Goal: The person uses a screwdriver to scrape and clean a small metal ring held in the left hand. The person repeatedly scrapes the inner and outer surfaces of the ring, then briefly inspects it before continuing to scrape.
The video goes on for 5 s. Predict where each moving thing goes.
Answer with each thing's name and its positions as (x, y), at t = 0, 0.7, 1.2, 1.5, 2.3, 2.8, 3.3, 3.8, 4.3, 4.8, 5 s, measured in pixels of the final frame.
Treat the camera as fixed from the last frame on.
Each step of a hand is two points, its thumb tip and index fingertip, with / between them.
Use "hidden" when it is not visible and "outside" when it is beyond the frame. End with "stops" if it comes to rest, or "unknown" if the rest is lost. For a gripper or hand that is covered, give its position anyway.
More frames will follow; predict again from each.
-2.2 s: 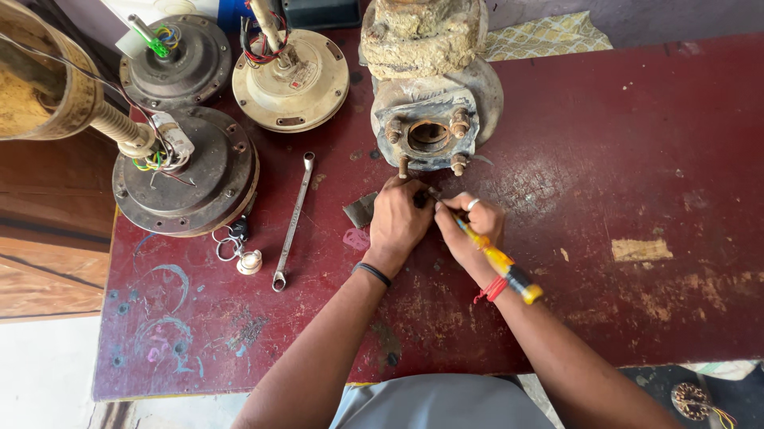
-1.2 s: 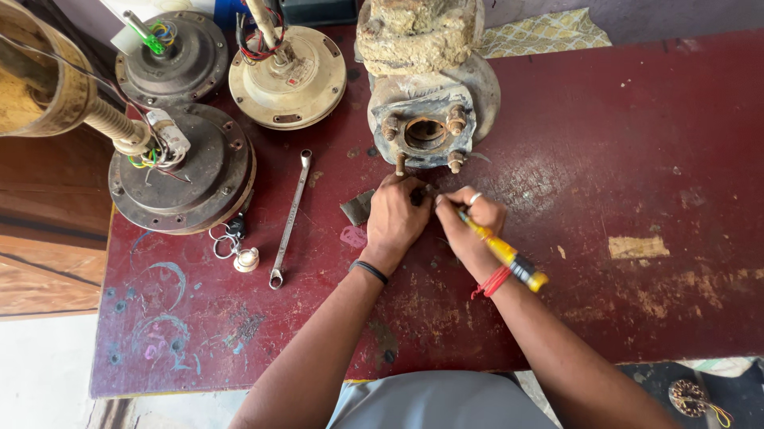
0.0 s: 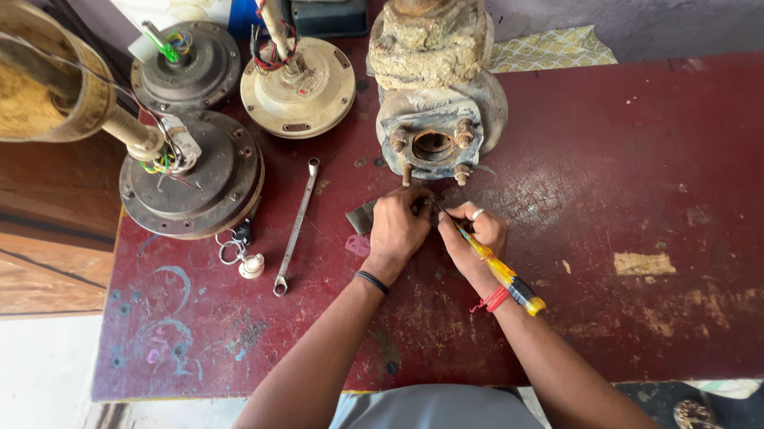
yellow-handled screwdriver: (491, 257) (493, 256) (494, 250) (491, 257) (490, 260) (494, 251) (492, 248) (477, 247) (497, 248) stops
small rusty metal ring: (423, 207) (422, 206) (422, 206) (421, 203) (420, 205) (422, 204) (424, 201) (421, 192) (425, 205) (417, 198) (418, 201)
left hand: (427, 205)/(427, 192) (425, 206)/(427, 194) (425, 205)/(427, 194) (425, 206)/(427, 193) (422, 206)/(425, 194) (423, 205)/(427, 192) (431, 205)/(429, 186) (427, 192)/(430, 176) (429, 205)/(431, 188) (424, 197)/(421, 181) (423, 200)/(422, 182)
right hand: (442, 210)/(447, 212) (443, 209)/(448, 212) (444, 209)/(447, 213) (442, 211)/(447, 215) (441, 210)/(446, 211) (441, 207)/(446, 210) (441, 205)/(447, 207) (434, 196)/(439, 198) (440, 206)/(445, 207) (438, 199)/(444, 198) (438, 200)/(443, 200)

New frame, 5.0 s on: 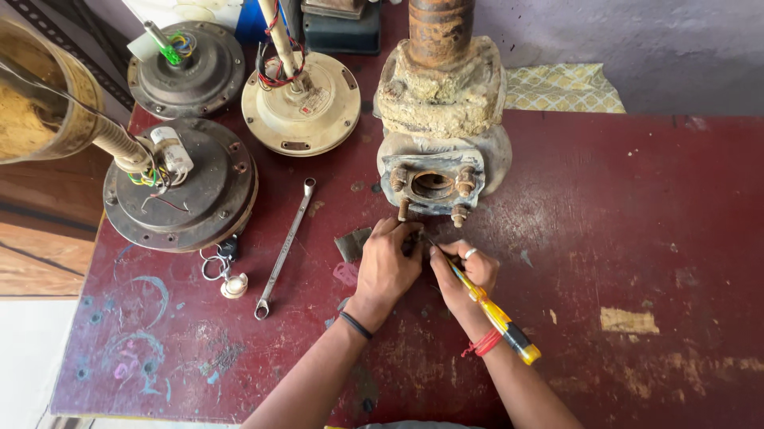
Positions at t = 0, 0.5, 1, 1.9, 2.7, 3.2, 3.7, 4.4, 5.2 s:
yellow-handled screwdriver: (483, 300) (468, 311) (467, 315) (471, 310) (472, 306) stops

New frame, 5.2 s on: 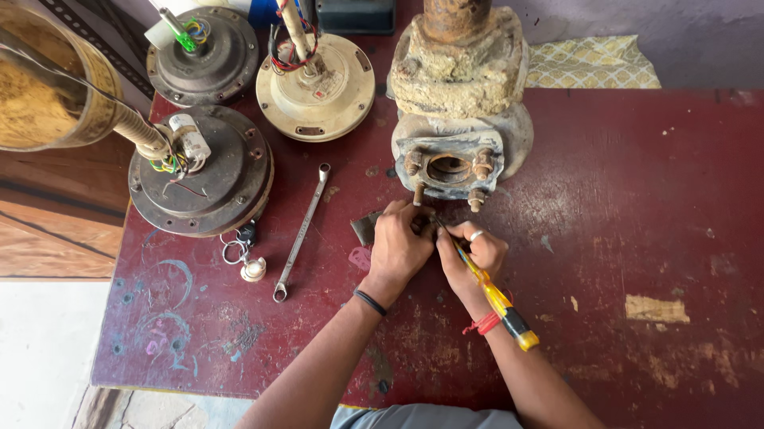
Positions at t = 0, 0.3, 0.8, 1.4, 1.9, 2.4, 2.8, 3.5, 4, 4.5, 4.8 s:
yellow-handled screwdriver: (487, 284) (485, 285) (485, 285) (492, 292) (501, 282) (509, 277) (496, 294) (484, 299) (494, 295) (497, 293) (492, 288)
right hand: (443, 231)/(448, 235) (442, 231)/(449, 238) (442, 231)/(449, 238) (440, 232)/(448, 236) (459, 223)/(462, 228) (463, 221)/(464, 227) (448, 240)/(451, 242) stops

